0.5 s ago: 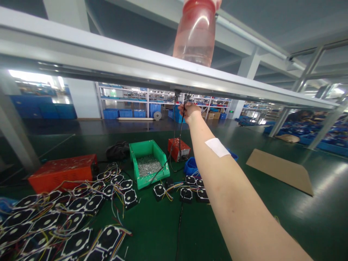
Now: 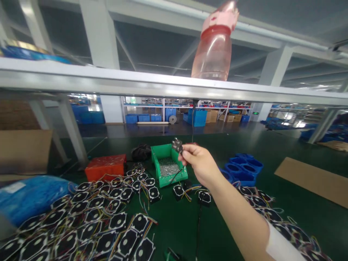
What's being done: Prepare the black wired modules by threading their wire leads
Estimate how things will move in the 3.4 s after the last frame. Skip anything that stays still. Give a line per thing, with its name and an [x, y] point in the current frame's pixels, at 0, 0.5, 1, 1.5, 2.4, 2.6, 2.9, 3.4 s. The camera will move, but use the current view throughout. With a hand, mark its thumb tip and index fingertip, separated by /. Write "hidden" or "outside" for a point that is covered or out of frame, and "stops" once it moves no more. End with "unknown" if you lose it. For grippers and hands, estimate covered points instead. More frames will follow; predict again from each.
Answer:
black power plug with cord: [177, 146] [119, 242] outside outside outside outside outside [92, 250]
right hand: [181, 152]/[178, 149] [130, 241]/[122, 239] [109, 259]/outside [109, 260]/outside outside outside [102, 258]/[101, 259] [103, 251]/[106, 246]

